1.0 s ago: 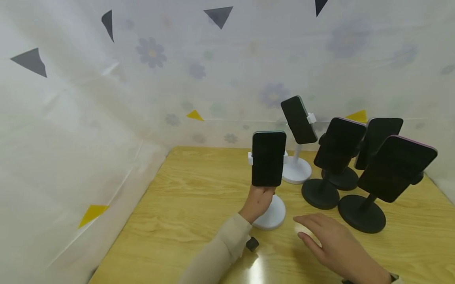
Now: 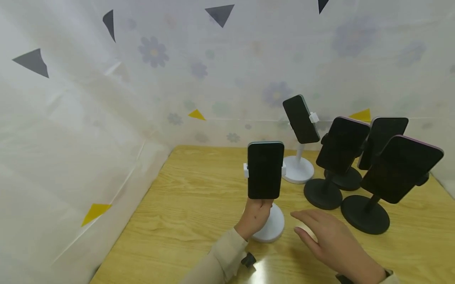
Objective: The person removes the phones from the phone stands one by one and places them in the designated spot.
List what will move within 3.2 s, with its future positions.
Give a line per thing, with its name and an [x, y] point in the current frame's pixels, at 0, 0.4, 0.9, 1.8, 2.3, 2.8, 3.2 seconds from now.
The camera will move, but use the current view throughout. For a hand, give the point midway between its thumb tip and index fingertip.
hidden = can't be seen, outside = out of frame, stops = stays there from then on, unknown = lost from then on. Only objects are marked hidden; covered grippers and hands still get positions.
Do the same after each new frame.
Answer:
left hand: [276, 186] [277, 190] [275, 199] [276, 197] [276, 197] [275, 199] [274, 200]
right hand: [295, 224] [295, 211] [299, 193] [288, 168] [276, 155] stops

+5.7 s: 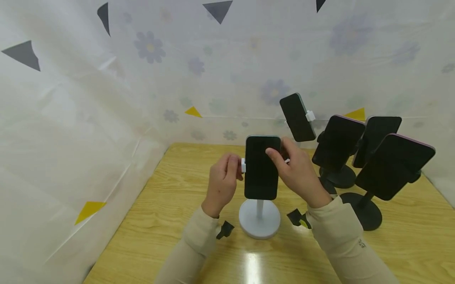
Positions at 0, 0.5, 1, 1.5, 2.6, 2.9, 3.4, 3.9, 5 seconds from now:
left hand: [242, 161] [251, 159] [254, 160] [253, 157] stops
right hand: [273, 154] [272, 153] [273, 153] [261, 147] [261, 146] [262, 146] [262, 146] stops

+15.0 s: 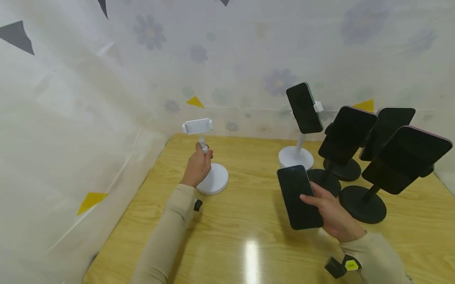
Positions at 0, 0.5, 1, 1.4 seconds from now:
white phone stand: [205, 155] [198, 154] [194, 143] [192, 138]
left hand: [211, 149] [202, 153] [198, 143] [195, 137]

